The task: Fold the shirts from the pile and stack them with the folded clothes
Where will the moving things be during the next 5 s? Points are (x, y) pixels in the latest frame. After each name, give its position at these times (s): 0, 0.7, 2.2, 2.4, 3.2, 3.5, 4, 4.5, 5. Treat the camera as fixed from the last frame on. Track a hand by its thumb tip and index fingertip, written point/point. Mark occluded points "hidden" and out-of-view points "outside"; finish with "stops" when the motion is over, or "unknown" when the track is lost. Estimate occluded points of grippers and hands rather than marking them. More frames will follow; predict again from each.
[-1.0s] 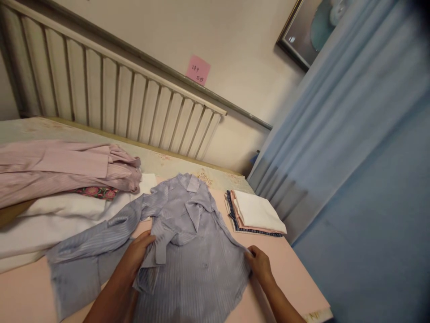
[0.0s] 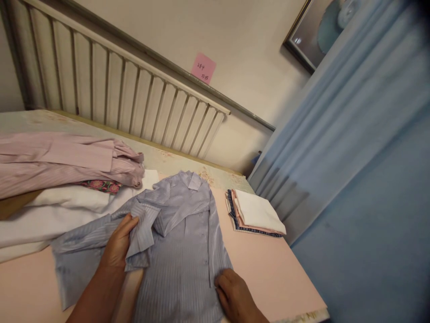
light blue striped shirt: (178, 251) (178, 251) (187, 240) (186, 237) (190, 238) (192, 240) (190, 240) (191, 249) (190, 247)
left hand: (138, 217)/(137, 212) (139, 218)/(138, 210) (155, 197)/(153, 193) (151, 195)/(145, 193) (187, 291)/(186, 268) (144, 287)/(137, 272) (137, 291)/(133, 283) (124, 313)/(123, 298) (212, 310)/(223, 291)
right hand: (223, 288)/(216, 289) (230, 292)/(220, 292) (211, 268)/(211, 246) (210, 268)/(210, 247) (215, 281)/(213, 260) (244, 270)/(239, 260) (239, 280)/(234, 269) (244, 299)/(236, 284) (241, 261)/(234, 251)

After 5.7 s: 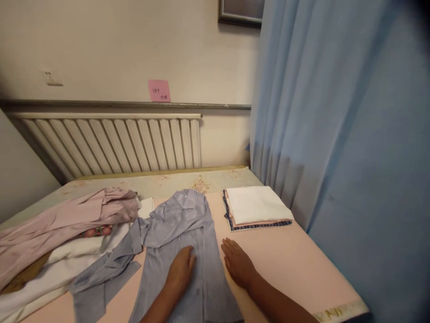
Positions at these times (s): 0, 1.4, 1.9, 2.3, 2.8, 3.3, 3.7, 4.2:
light blue striped shirt: (179, 251) (184, 240) (186, 232) (186, 233) (187, 234) (185, 237) (183, 241) (181, 247)
left hand: (192, 255)/(194, 247) (188, 210)/(189, 210) (201, 195)/(196, 197) unknown

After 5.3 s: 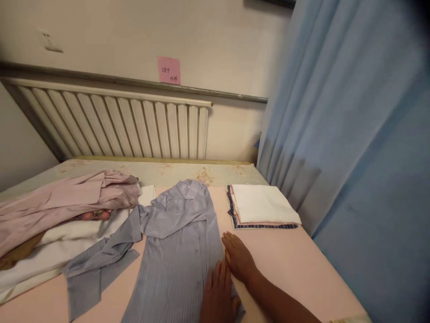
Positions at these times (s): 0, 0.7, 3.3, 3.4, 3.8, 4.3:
light blue striped shirt: (181, 244) (179, 248) hidden (176, 253) stops
left hand: (236, 296)/(231, 266) (176, 263)/(180, 256) unknown

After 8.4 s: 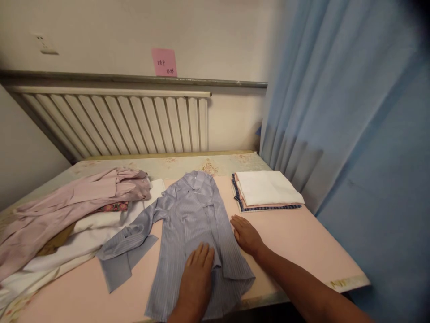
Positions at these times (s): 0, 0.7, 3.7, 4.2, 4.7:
left hand: (199, 270)/(212, 250) (197, 286)/(213, 265) unknown

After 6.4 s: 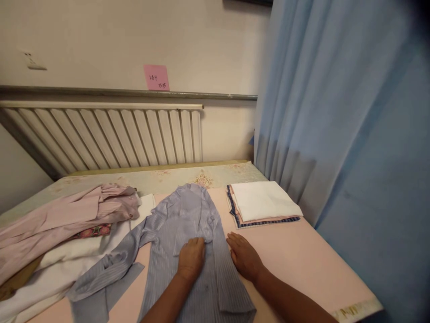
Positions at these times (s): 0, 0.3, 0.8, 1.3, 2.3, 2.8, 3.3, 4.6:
left hand: (201, 244)/(202, 247) (205, 250)/(205, 249) (183, 283)/(183, 265) (165, 304)/(166, 283) (159, 307)/(162, 289) stops

